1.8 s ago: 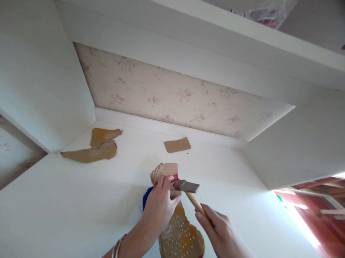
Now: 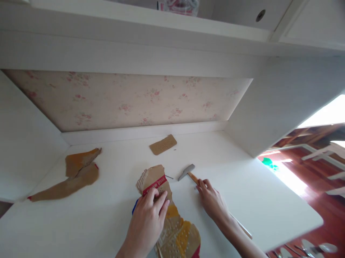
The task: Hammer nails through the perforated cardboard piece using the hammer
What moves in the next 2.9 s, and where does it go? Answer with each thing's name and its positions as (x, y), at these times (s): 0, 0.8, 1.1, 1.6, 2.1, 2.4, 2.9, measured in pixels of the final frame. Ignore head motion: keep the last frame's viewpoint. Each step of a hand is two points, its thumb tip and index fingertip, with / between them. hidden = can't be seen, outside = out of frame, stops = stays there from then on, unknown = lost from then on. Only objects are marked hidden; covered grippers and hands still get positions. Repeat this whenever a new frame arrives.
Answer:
wooden-handled hammer: (198, 183) (186, 179) stops
small metal nail: (169, 177) (169, 177) (173, 169) (176, 179) (164, 188) (160, 192) (159, 195)
left hand: (166, 202)/(168, 193) (156, 204)/(161, 202) (153, 209)/(159, 206) (161, 205)/(165, 204) stops
right hand: (199, 187)/(197, 182) (175, 176)/(173, 180) (182, 174)/(178, 176) (182, 189)/(179, 186) (172, 188)/(169, 188) (170, 191)/(166, 192) (170, 192)/(168, 179)

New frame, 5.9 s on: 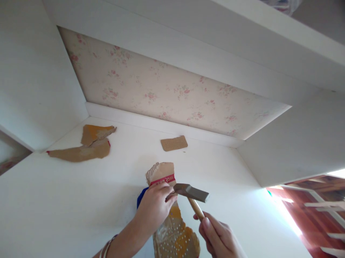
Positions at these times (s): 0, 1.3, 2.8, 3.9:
wooden-handled hammer: (199, 212) (205, 209) (213, 206) (201, 205)
left hand: (175, 195)/(174, 197) (174, 199)/(175, 182) (173, 198)/(175, 180) (170, 199)/(171, 180)
right hand: (202, 214)/(192, 221) (205, 209)/(196, 219) (213, 206)/(201, 212) (204, 207)/(197, 219)

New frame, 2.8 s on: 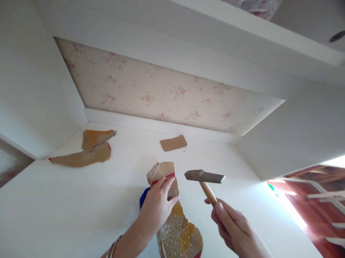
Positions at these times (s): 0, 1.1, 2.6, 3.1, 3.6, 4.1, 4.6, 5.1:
wooden-handled hammer: (213, 201) (203, 201) (207, 201) stops
small metal nail: hidden hidden hidden hidden (185, 177) (173, 180) (171, 180) (169, 182)
left hand: (175, 196)/(176, 179) (173, 198)/(173, 179) (143, 196)/(141, 187) (156, 179)/(152, 168) (160, 184)/(154, 170) (160, 189)/(155, 171) stops
right hand: (213, 200)/(203, 207) (205, 203)/(200, 214) (174, 179)/(168, 181) (178, 181)/(171, 181) (189, 176)/(186, 175) (180, 184)/(173, 183) (174, 180)/(173, 177) (175, 182)/(172, 180)

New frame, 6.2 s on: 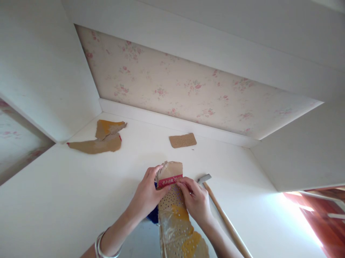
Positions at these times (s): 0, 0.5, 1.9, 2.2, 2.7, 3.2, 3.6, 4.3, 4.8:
left hand: (167, 184)/(163, 166) (167, 184)/(163, 166) (176, 180)/(180, 181) (176, 179)/(178, 180) (174, 177)/(176, 177) (175, 177)/(176, 177) (175, 179)/(177, 180) (177, 181)/(178, 181) (177, 181)/(179, 182)
right hand: (181, 183)/(178, 183) (182, 182)/(179, 181) (199, 185)/(201, 176) (219, 194)/(220, 188) (215, 201)/(213, 196) (193, 211)/(186, 210) (194, 216)/(186, 214) stops

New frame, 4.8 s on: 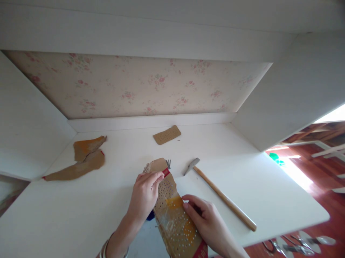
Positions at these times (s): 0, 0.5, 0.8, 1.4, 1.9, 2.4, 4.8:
wooden-handled hammer: (215, 188) (215, 188) (207, 181) (185, 192) (188, 196) (188, 195) hidden
left hand: (162, 176)/(165, 176) (163, 177)/(165, 177) (163, 177)/(166, 177) (163, 176)/(166, 180) (163, 177)/(166, 179) (163, 177)/(166, 179) (168, 184)/(167, 174)
right hand: (185, 202)/(179, 202) (209, 187)/(210, 178) (210, 186)/(209, 187) (196, 199)/(193, 207) (197, 200)/(192, 209) (197, 200)/(194, 211) unknown

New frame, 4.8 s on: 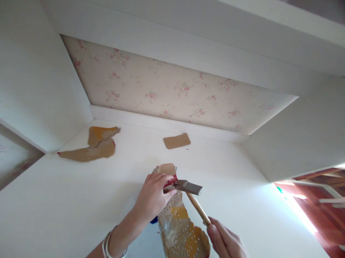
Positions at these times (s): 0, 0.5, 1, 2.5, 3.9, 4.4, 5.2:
wooden-handled hammer: hidden hidden (198, 207) (214, 202) stops
small metal nail: hidden hidden hidden hidden (190, 171) (178, 176) (175, 178)
left hand: (175, 190)/(176, 180) (175, 191)/(176, 180) (174, 190)/(176, 176) (169, 180)/(174, 175) (168, 180)/(175, 175) (171, 186)/(176, 177) (172, 186)/(176, 178)

